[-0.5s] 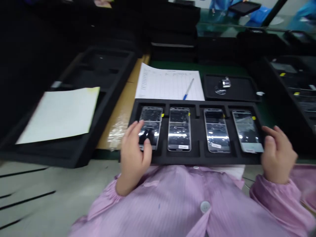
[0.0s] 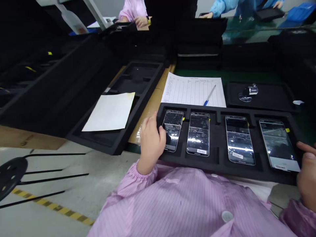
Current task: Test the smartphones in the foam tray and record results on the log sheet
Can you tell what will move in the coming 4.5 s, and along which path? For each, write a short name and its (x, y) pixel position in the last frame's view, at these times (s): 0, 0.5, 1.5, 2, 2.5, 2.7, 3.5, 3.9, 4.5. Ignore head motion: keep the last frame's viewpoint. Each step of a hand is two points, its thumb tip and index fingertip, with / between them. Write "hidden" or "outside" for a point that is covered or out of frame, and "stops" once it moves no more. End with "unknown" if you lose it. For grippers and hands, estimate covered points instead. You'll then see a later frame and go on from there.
smartphone with yellow tab: (171, 130) (171, 130) (171, 130) (171, 130) (171, 130) (171, 130) (171, 130) (175, 130) (165, 123)
left hand: (161, 127)/(159, 112) (148, 128)/(154, 125) (156, 124)/(158, 120) (158, 125)/(161, 121) (156, 125)/(159, 120) (156, 124)/(159, 120) (166, 129)/(162, 114) (167, 126)/(158, 112) (179, 142)/(166, 128)

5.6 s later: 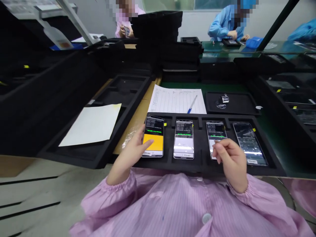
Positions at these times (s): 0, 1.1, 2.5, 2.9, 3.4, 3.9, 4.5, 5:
smartphone with yellow tab: (154, 137) (160, 135) stops
smartphone with yellow tab: (184, 139) (190, 125) (192, 137) stops
smartphone with yellow tab: (218, 138) (218, 138) (218, 138) (218, 138) (218, 138) (225, 128) (219, 108) (224, 140)
small metal USB test plug: hidden hidden (235, 149) (236, 152) (253, 153) (252, 154) (251, 154) (307, 152)
left hand: (155, 136)/(152, 122) (197, 137)/(189, 124) (155, 135)/(162, 127) (160, 146)/(165, 137) (227, 153)/(219, 131) (228, 134)/(222, 113) (229, 120)/(216, 102) (247, 152)/(247, 128)
right hand: (215, 144)/(214, 151) (198, 162)/(197, 163) (236, 153)/(237, 158) (236, 154)/(236, 159) (256, 155)/(257, 163) (253, 160)/(257, 170) (257, 155)/(248, 165) (307, 155)/(296, 161)

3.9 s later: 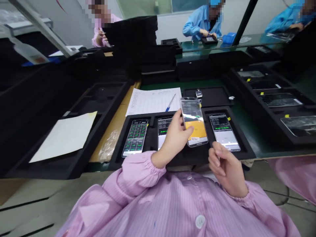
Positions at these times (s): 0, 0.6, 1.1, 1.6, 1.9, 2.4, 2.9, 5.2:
smartphone with yellow tab: (194, 122) (176, 104) (194, 135) stops
smartphone with yellow tab: (224, 132) (224, 132) (224, 132) (228, 127) (237, 116) (230, 132) stops
small metal USB test plug: (213, 143) (212, 143) (262, 134) (264, 140) (266, 145) (269, 153) hidden hidden
left hand: (195, 127)/(189, 109) (188, 114)/(177, 98) (218, 143)/(217, 120) (233, 131)/(228, 118) (243, 130)/(236, 112) (235, 137)/(227, 123) (153, 119)/(150, 102) (69, 153)/(73, 137)
right hand: (213, 148)/(220, 157) (215, 143)/(212, 154) (260, 136)/(253, 144) (256, 159)/(261, 166) (242, 148)/(237, 154) (274, 152)/(279, 161) unknown

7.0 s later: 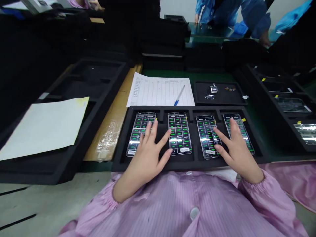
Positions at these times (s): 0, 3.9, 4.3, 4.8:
left hand: (169, 149)/(171, 131) (154, 133)/(131, 108) (154, 132)/(132, 107) (175, 126)/(157, 96)

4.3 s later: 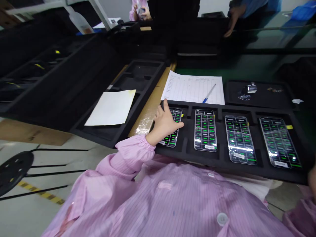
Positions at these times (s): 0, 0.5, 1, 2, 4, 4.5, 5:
left hand: (180, 124)/(165, 99) (202, 120)/(189, 90) (210, 125)/(215, 103) (211, 123)/(221, 107) (160, 127)/(162, 118) (181, 132)/(185, 121) (210, 137)/(216, 123)

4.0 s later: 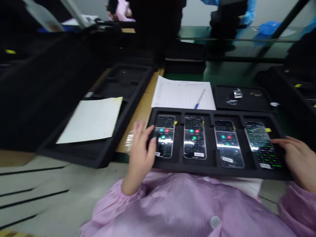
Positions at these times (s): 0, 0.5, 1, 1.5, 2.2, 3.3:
left hand: (153, 138)/(154, 128) (175, 141)/(179, 129) (205, 144)/(209, 129) (164, 141)/(171, 129) (160, 144)/(164, 134) (159, 147)/(163, 134)

